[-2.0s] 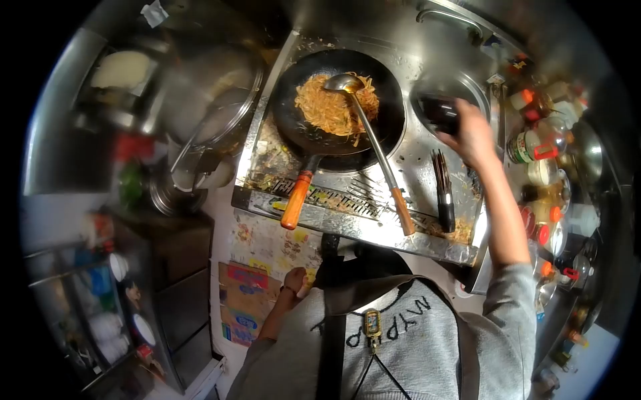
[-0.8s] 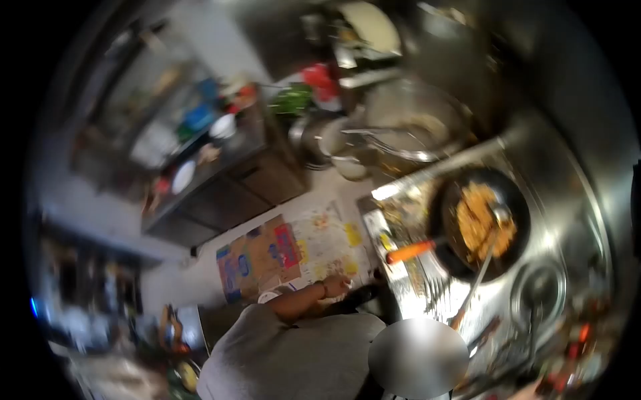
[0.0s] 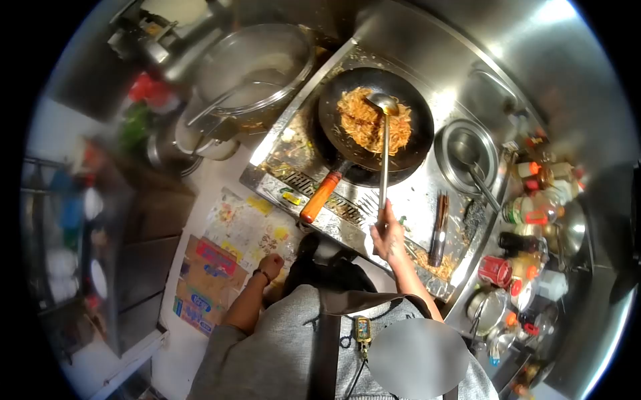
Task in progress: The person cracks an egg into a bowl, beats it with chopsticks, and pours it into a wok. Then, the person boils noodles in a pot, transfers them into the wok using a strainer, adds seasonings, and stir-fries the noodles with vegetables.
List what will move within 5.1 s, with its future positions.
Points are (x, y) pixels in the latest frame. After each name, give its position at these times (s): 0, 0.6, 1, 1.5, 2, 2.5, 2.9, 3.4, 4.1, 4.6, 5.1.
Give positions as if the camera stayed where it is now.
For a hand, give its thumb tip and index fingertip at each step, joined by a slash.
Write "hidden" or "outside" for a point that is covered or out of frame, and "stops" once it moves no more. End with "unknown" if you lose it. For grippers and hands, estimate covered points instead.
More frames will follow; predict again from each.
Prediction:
black wok with orange wooden handle: (375, 120) (374, 117) (360, 130) (367, 120) (374, 120) (366, 131) (370, 122) (376, 118) (360, 134) (374, 118) (368, 127)
long metal ladle with wooden grip: (385, 163) (385, 174) (413, 221) (440, 215) (408, 179) (416, 202) (428, 227) (388, 166) (423, 170) (381, 177) (418, 176)
left hand: (285, 260)/(282, 262) (332, 193)/(341, 198) (317, 230)/(314, 228) (331, 212)/(328, 212) (339, 206)/(337, 204) (316, 214)/(314, 214) (328, 212)/(325, 214) (338, 206)/(335, 204) (305, 233)/(304, 230) (332, 204)/(328, 203) (313, 224)/(312, 220)
right hand: (375, 229)/(392, 200) (386, 237)/(394, 228) (443, 290)/(449, 280) (463, 274)/(467, 265) (403, 221)/(405, 218) (441, 260)/(448, 251) (447, 277)/(449, 273) (379, 209)/(383, 207) (440, 240)/(445, 235) (378, 237)/(388, 230) (438, 238)/(444, 232)

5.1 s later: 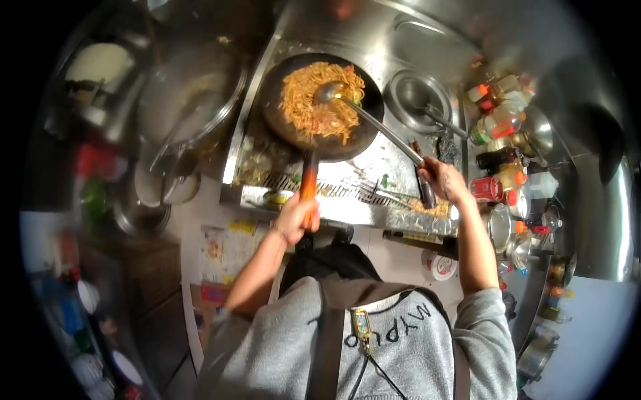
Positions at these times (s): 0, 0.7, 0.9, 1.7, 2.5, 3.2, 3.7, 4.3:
long metal ladle with wooden grip: (385, 132) (346, 148) (393, 183) (354, 145) (401, 126) (355, 132) stops
left hand: (314, 207)/(311, 204) (318, 183)/(314, 184) (301, 208)/(299, 209) (322, 180)/(319, 181) (317, 194)/(314, 194) (287, 242)/(290, 247) (292, 219)/(303, 220) (294, 216)/(305, 215)
right hand: (430, 173)/(432, 167) (383, 204)/(384, 193) (448, 226)/(448, 212) (374, 194)/(373, 190) (441, 186)/(437, 180) (413, 237)/(408, 238) (375, 219)/(369, 214) (374, 214)/(364, 211)

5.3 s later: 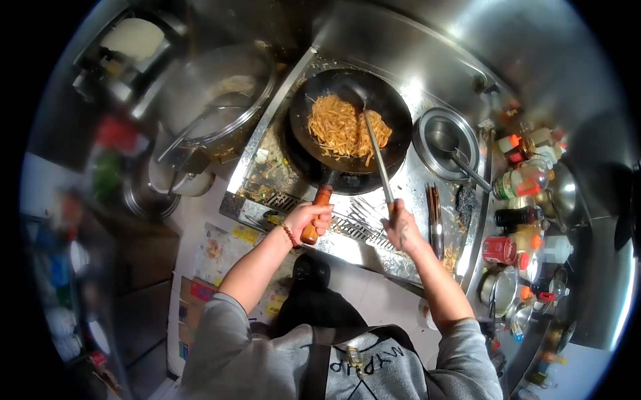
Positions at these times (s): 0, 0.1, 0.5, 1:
black wok with orange wooden handle: (353, 122) (348, 123) (296, 154) (146, 262)
long metal ladle with wooden grip: (379, 160) (375, 167) (331, 251) (180, 306)
left hand: (329, 207)/(327, 211) (331, 214)/(326, 217) (287, 295)/(281, 291) (182, 373)/(181, 372)
right hand: (395, 221)/(399, 208) (407, 233)/(409, 218) (358, 327)/(356, 314) (209, 364)/(207, 354)

